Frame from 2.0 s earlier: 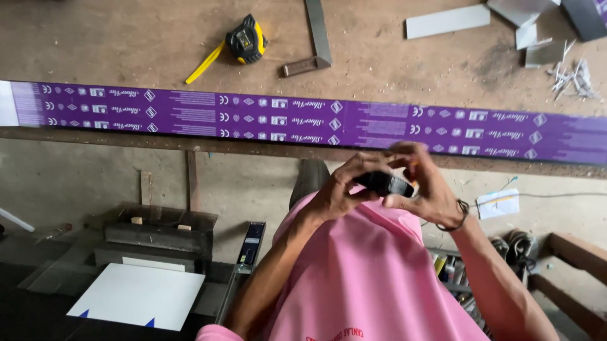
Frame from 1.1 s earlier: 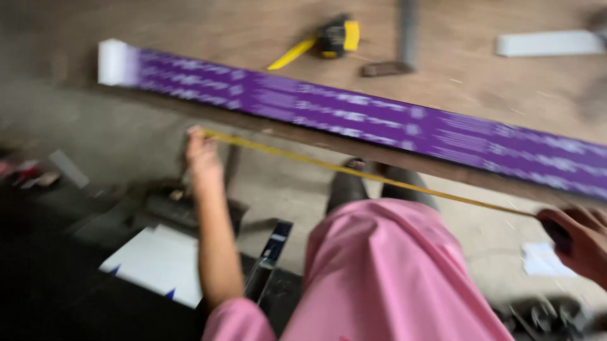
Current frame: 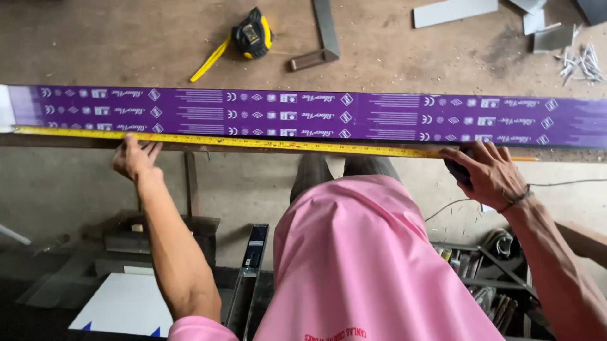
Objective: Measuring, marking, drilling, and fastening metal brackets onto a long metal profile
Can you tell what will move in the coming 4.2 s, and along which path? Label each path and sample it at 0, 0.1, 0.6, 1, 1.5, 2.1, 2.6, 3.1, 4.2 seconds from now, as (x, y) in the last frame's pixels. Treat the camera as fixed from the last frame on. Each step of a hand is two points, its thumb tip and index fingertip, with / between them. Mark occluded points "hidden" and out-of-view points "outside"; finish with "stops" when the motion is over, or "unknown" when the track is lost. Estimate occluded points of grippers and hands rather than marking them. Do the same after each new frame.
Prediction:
black tape measure: (459, 168) (460, 164) (461, 163) (460, 164) (338, 169) (260, 165) (246, 142) (251, 142) (264, 164)
orange pencil: (498, 158) (501, 158) (504, 156) (504, 156) (383, 165) (529, 171) outside (603, 175) (591, 168)
left hand: (128, 136)/(138, 136) (128, 135)/(136, 136) (128, 134)/(136, 136) (128, 135)/(138, 138) (320, 116)/(323, 119) (293, 154)/(283, 149) (274, 128)/(253, 129) (277, 131)/(258, 134) (304, 160)/(293, 118)
right hand: (461, 180)/(444, 151) (462, 178)/(444, 149) (462, 176)/(447, 146) (461, 175)/(446, 147) (366, 196)/(377, 136) (575, 137)/(575, 139) outside outside outside

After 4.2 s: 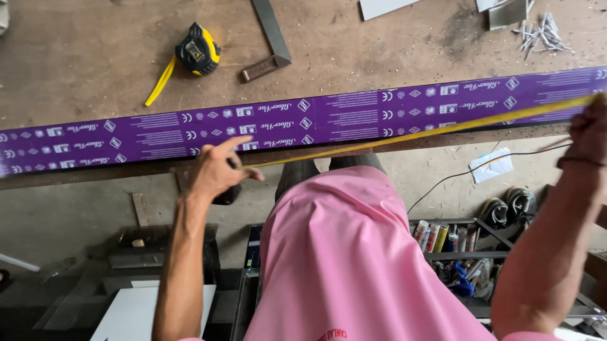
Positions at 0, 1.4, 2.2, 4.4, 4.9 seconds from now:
black tape measure: (226, 188) (312, 42) stops
orange pencil: (569, 140) (468, 49) stops
aluminum angle bracket: hidden hidden (414, 60) (321, 119) (324, 124)
dark teal electric drill: outside outside outside hidden (369, 186)
left hand: (263, 180)/(250, 136) (352, 60)/(353, 52) (412, 153)/(373, 78) (327, 158)/(313, 93) (329, 156)/(311, 98)
right hand: (597, 94)/(593, 105) outside (434, 80)/(437, 73) unknown

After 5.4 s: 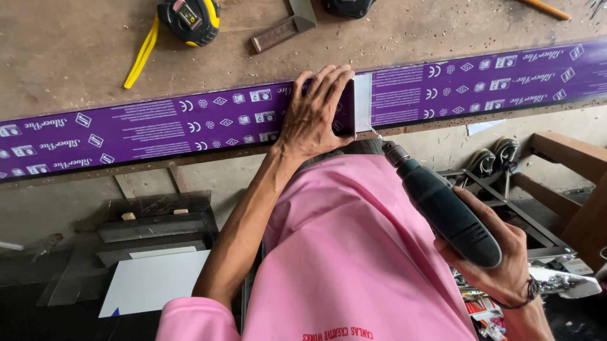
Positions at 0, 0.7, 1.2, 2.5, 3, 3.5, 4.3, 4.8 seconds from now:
aluminum angle bracket: (361, 103) (352, 92) (364, 103) (373, 101) stops
dark teal electric drill: (446, 208) (471, 210) (498, 216) (533, 206) (533, 211) (532, 211) (534, 207) (531, 212)
left hand: (367, 138)/(350, 71) (344, 111)/(355, 74) (362, 119)/(359, 58) (369, 130)/(361, 73) stops
right hand: (440, 244)/(461, 192) (460, 247)/(487, 194) (475, 251)/(507, 202) (482, 249)/(509, 204) (478, 251)/(507, 205) (476, 250)/(505, 204) (478, 247)/(509, 201) (476, 253)/(509, 205)

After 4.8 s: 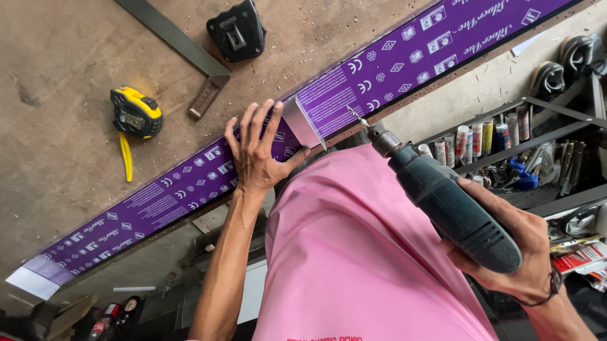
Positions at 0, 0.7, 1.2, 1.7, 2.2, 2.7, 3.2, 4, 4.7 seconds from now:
dark teal electric drill: (451, 208) (443, 214) (428, 215) (363, 189) (351, 189) (339, 188) (318, 182) (316, 180) (312, 178)
right hand: (446, 245)/(468, 185) (438, 251)/(455, 190) (424, 254)/(437, 195) (365, 227)/(365, 164) (354, 227)/(354, 162) (348, 228)/(337, 155) (332, 231)/(310, 139) (329, 230)/(298, 147) (321, 215)/(296, 151)

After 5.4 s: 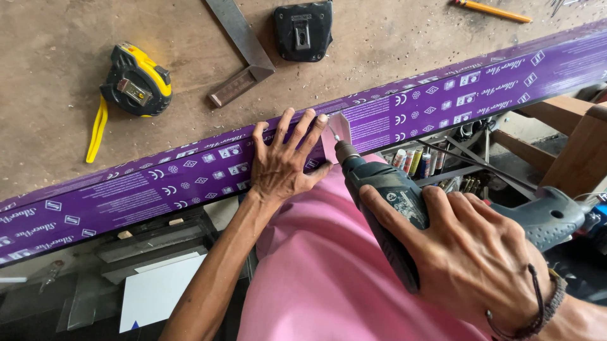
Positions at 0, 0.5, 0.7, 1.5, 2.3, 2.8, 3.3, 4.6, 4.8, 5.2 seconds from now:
dark teal electric drill: (391, 208) (388, 206) (390, 204) (396, 204) (384, 207) (380, 209) (379, 194) (415, 213) (489, 197) outside
left hand: (332, 162)/(323, 117) (330, 163)/(322, 118) (330, 162)/(322, 118) (335, 161)/(323, 120) (333, 162)/(323, 119) (335, 161)/(324, 119) (330, 165)/(323, 120) (336, 166)/(328, 117) (338, 166)/(331, 115) (348, 175)/(336, 120)
right hand: (399, 237)/(369, 184) (406, 223)/(363, 185) (409, 221)/(365, 185) (433, 229)/(383, 183) (416, 224)/(363, 184) (405, 227)/(364, 187) (400, 219)/(362, 170) (442, 268)/(415, 187) unknown

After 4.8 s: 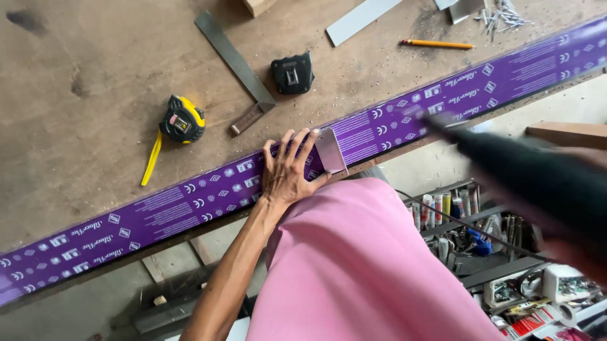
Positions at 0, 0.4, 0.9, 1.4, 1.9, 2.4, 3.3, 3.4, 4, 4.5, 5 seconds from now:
dark teal electric drill: (445, 168) (593, 130) outside outside outside outside outside outside outside outside hidden
green-handled rivet gun: hidden outside outside outside outside outside (415, 169) (408, 164) (393, 165) (396, 161) (370, 166)
silver blind rivet: hidden hidden hidden hidden outside (529, 27) (376, 142) (369, 122) (338, 107) hidden hidden
left hand: (330, 177)/(315, 133) (338, 182)/(319, 135) (401, 92)/(402, 80) outside outside (525, 28)/(523, 19) (368, 146)/(361, 135) (380, 156)/(366, 136) (398, 176)/(327, 116) (335, 174)/(307, 131) (325, 172)/(310, 130)

